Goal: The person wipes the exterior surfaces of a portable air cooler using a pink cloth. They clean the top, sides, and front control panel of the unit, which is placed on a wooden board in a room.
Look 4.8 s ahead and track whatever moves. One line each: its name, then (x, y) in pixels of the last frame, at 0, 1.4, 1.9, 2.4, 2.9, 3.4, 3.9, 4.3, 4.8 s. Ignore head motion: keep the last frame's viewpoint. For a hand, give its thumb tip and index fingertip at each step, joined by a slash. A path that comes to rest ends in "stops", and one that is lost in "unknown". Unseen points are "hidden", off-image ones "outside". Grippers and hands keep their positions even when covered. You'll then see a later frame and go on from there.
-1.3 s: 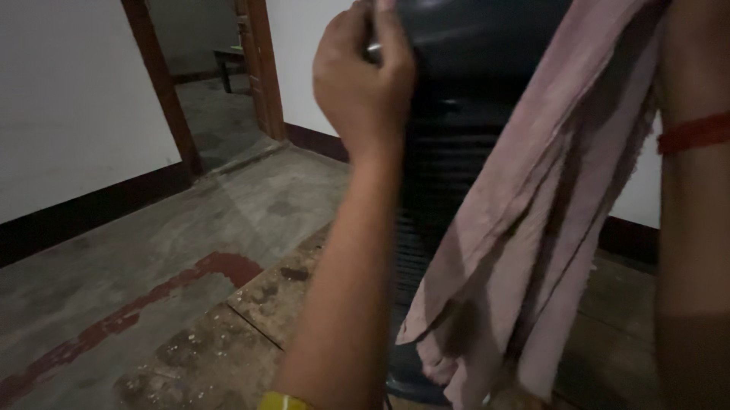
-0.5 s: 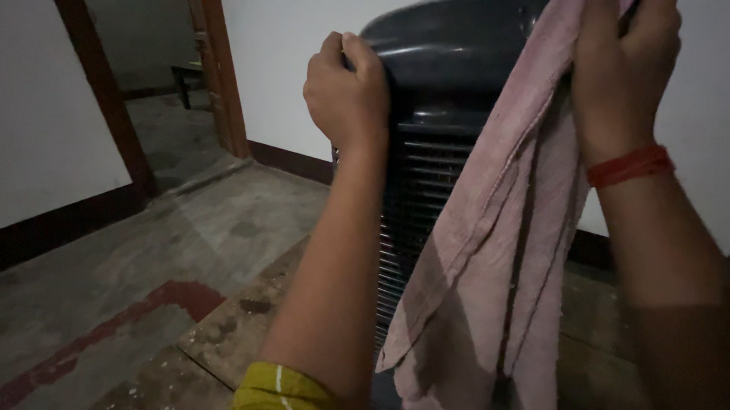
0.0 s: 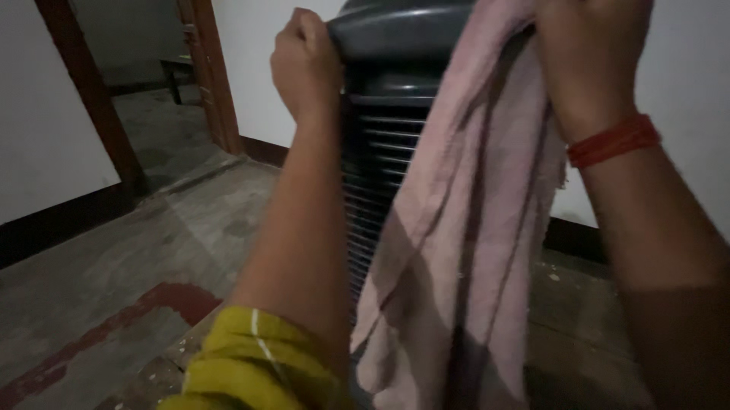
white and dark gray air cooler: (445, 194) (404, 191) (409, 181) (410, 187) (414, 178) (424, 178) (429, 177) (450, 195) (465, 202)
pink cloth: (462, 211) (433, 208) (450, 199) (457, 204) (499, 195) (513, 194) (514, 196) (537, 223) (561, 242)
left hand: (303, 13)/(322, 31) outside outside outside outside outside outside (431, 2)/outside (416, 4)/outside
right hand: outside/(542, 9) (491, 10)/(472, 25) outside outside (519, 19)/(516, 28) (522, 41)/(524, 40) (568, 13)/(545, 30) (623, 32)/(597, 60) (661, 26)/(623, 39)

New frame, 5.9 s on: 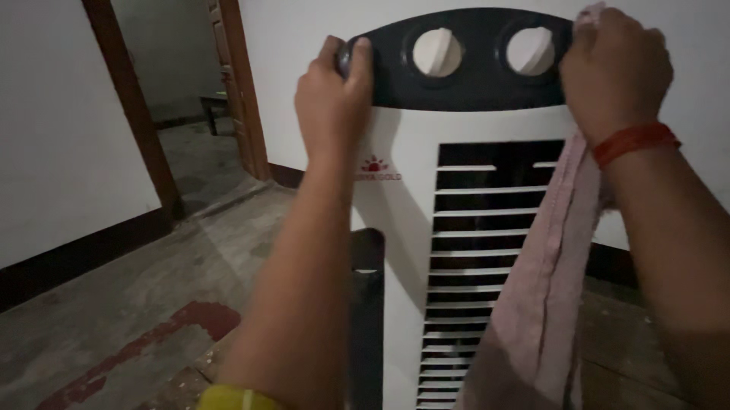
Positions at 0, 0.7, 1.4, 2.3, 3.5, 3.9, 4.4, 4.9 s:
white and dark gray air cooler: (462, 233) (462, 229) (467, 233) (450, 206) (451, 215) (464, 215) stops
pink cloth: (547, 273) (513, 256) (521, 266) (483, 206) (450, 232) (440, 247) (430, 262) (391, 298)
left hand: (359, 40)/(350, 55) (404, 46)/(378, 34) (401, 44)/(374, 18) (411, 52)/(386, 28) (407, 61)/(374, 27) (402, 95)/(374, 44) (419, 149)/(408, 79) (385, 151)/(378, 141)
right hand: (583, 21)/(583, 39) outside (485, 75)/(490, 40) outside (434, 27)/(444, 7) (429, 98)/(451, 43) (434, 77)/(442, 55) (389, 162)/(391, 195)

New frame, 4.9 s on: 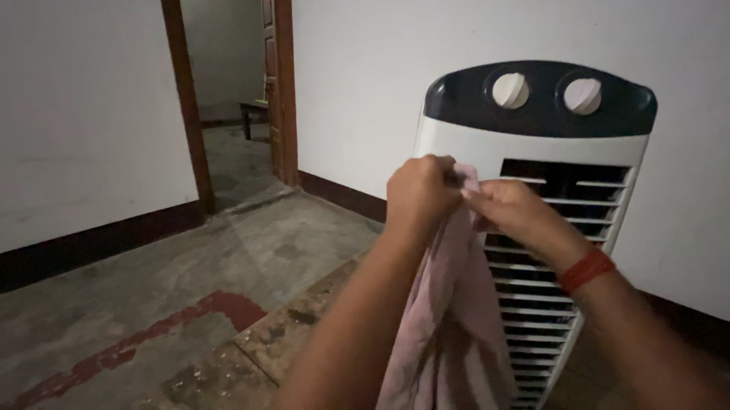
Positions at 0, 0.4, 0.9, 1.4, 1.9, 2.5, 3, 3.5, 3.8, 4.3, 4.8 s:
pink cloth: (451, 296) (437, 309) (441, 332) (424, 336) (435, 337) (429, 351) (424, 350) (429, 349) (425, 352) (423, 351) (451, 288)
left hand: (458, 179)/(451, 170) (435, 208)/(427, 213) (450, 253)/(433, 254) (415, 238)/(403, 244) (440, 245)/(425, 234) (427, 263)/(418, 255) (420, 266)/(414, 267) (421, 257)/(415, 249) (419, 269)/(412, 255) (419, 280)/(411, 272) (459, 246)/(440, 200)
right hand: (461, 188)/(456, 214) (472, 184)/(451, 189) (434, 217)/(443, 214) (412, 218)/(417, 224) (434, 221)/(442, 224) (436, 260)/(433, 253) (426, 252)/(435, 255) (427, 250)/(429, 250) (428, 255)/(433, 262) (429, 257)/(437, 256) (473, 154)/(462, 161)

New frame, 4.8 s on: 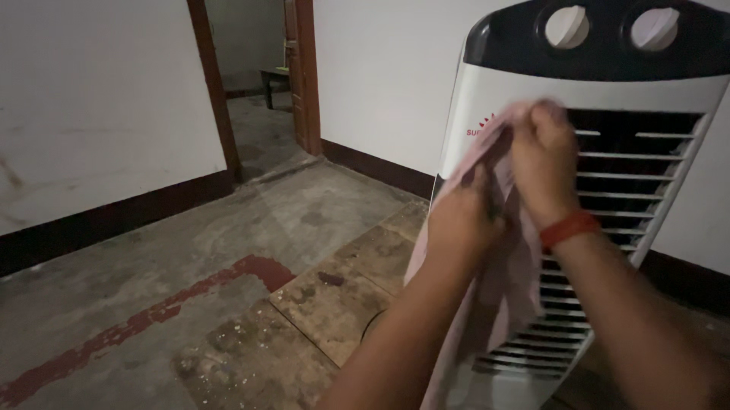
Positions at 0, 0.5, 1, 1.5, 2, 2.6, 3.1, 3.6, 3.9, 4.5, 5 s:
pink cloth: (490, 256) (501, 248) (518, 198) (523, 215) (548, 196) (574, 177) (575, 189) (600, 198) (604, 235) (608, 207) (597, 229)
left hand: (500, 214)/(481, 166) (483, 208)/(482, 170) (499, 168)/(483, 123) (501, 184)/(497, 138) (547, 156)/(560, 97) (602, 63)/(595, 9) (627, 102)/(609, 53) (597, 76)/(594, 27) (597, 78)/(588, 34) (594, 81)/(587, 38) (590, 81)/(584, 38)
right hand: (522, 114)/(508, 123) (492, 164)/(500, 139) (490, 84)/(506, 59) (526, 130)/(545, 111) (573, 90)/(596, 75) (640, 29)/(644, 32) (628, 94)/(663, 58) (685, 48)/(683, 52) (658, 122)/(656, 124) (690, 55)/(689, 60) (659, 109)/(662, 113)

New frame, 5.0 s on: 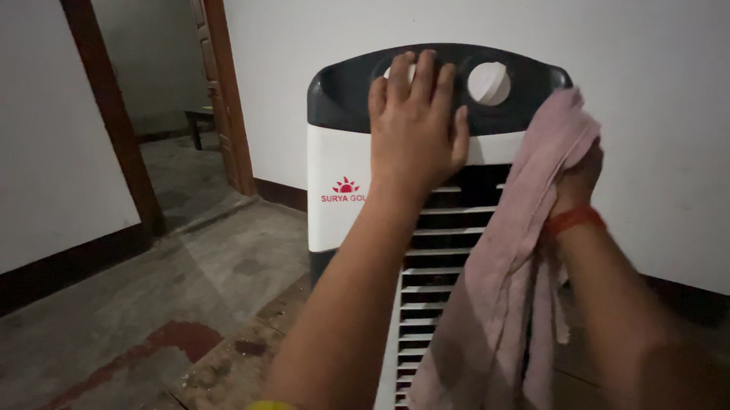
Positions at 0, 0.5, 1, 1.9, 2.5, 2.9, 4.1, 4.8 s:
pink cloth: (508, 256) (503, 295) (503, 294) (512, 290) (515, 293) (520, 296) (471, 297) (482, 308)
left hand: (460, 110)/(444, 64) (452, 112)/(438, 65) (451, 112)/(440, 64) (454, 112)/(440, 66) (450, 114)/(441, 67) (448, 117)/(438, 70) (447, 114)/(433, 71) (489, 239)/(478, 202)
right hand: (543, 129)/(547, 133) (527, 189)/(534, 191) (524, 192)/(533, 195) (540, 162)/(545, 165) (538, 159)/(541, 164) (552, 154)/(547, 170) (514, 200)/(512, 185) (507, 188)/(508, 189)

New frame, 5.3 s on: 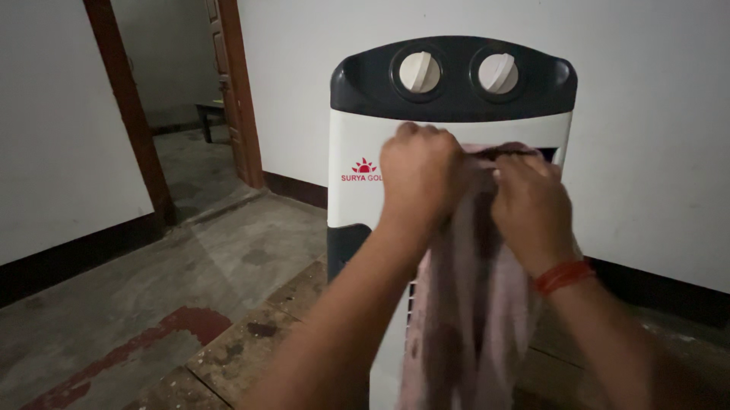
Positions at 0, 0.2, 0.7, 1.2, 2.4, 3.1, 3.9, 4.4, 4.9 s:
pink cloth: (473, 279) (460, 286) (468, 299) (467, 300) (464, 302) (453, 318) (456, 320) (466, 311) (468, 315)
left hand: (454, 162)/(441, 158) (445, 172)/(440, 171) (461, 193)/(455, 173) (455, 199)/(453, 170) (428, 219)/(432, 200) (440, 209)/(439, 194) (443, 220)/(458, 189) (425, 252)/(423, 246) (447, 260)/(446, 255)
right hand: (501, 174)/(498, 165) (492, 185)/(487, 186) (481, 181)/(479, 181) (482, 191)/(479, 176) (492, 216)/(518, 198) (456, 251)/(465, 236) (498, 233)/(498, 227) (507, 224)/(515, 222) (504, 222)/(504, 214)

